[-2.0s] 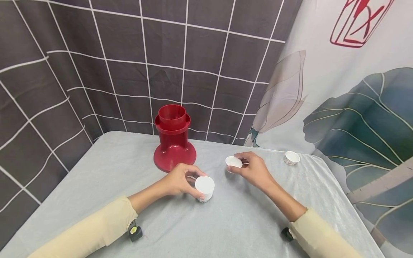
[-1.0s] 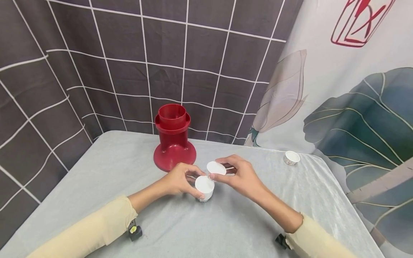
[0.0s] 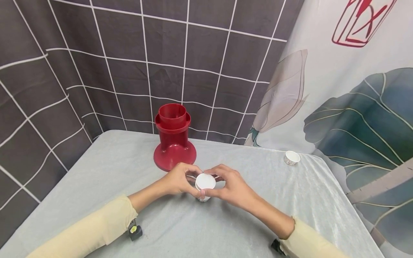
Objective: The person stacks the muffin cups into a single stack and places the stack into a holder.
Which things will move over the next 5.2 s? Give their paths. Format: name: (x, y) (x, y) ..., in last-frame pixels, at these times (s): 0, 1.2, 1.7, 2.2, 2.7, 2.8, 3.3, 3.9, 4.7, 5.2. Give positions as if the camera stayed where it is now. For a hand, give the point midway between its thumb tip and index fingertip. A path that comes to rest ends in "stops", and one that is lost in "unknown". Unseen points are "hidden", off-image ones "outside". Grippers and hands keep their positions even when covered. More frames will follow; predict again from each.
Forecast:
right hand: (203, 185) (204, 187) (203, 185) (207, 185) (215, 180) (217, 179) (227, 171) (234, 166) (248, 156) (257, 153)

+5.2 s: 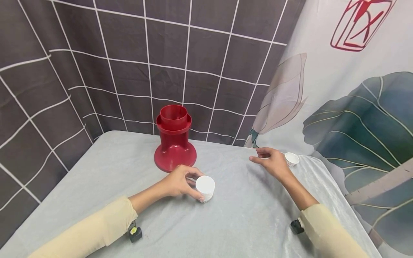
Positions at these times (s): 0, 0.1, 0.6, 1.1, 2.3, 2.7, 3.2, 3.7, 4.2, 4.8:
white paper muffin cup: (292, 159) (292, 159) (292, 159) hidden (290, 157) (289, 157) (275, 154) (255, 155) (241, 157) (225, 165)
right hand: (257, 154) (258, 153) (264, 152) (271, 151) (297, 156) (294, 156) (277, 152) (257, 152) (240, 155) (223, 163)

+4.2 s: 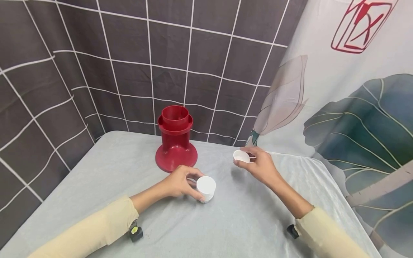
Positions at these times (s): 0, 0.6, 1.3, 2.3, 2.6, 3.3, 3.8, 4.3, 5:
stack of white muffin cups: (206, 191) (206, 191) (205, 193) (206, 195) (205, 194) (205, 191) (204, 189) (194, 172) (182, 135)
white paper muffin cup: (241, 158) (226, 165) (211, 177) (206, 184) (206, 185) (206, 185) (204, 183) (194, 166) (183, 126)
left hand: (207, 190) (209, 190) (208, 190) (208, 190) (207, 190) (207, 189) (204, 185) (193, 167) (180, 128)
right hand: (241, 156) (224, 164) (209, 176) (206, 185) (205, 186) (209, 186) (210, 187) (201, 170) (189, 129)

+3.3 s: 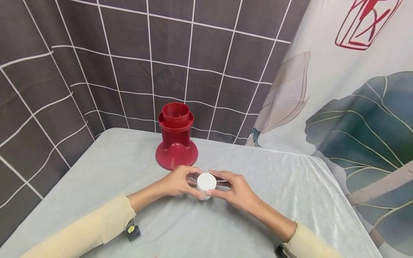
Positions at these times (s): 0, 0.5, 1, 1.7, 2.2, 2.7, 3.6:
stack of white muffin cups: (206, 189) (205, 187) (195, 170) (182, 133) (177, 107) (177, 99) (176, 111)
white paper muffin cup: (206, 183) (205, 182) (195, 164) (183, 124) (177, 97) (177, 90) (176, 107)
left hand: (208, 187) (205, 183) (194, 165) (181, 125) (174, 95) (176, 88) (176, 105)
right hand: (210, 184) (211, 185) (202, 168) (190, 127) (184, 97) (183, 88) (182, 107)

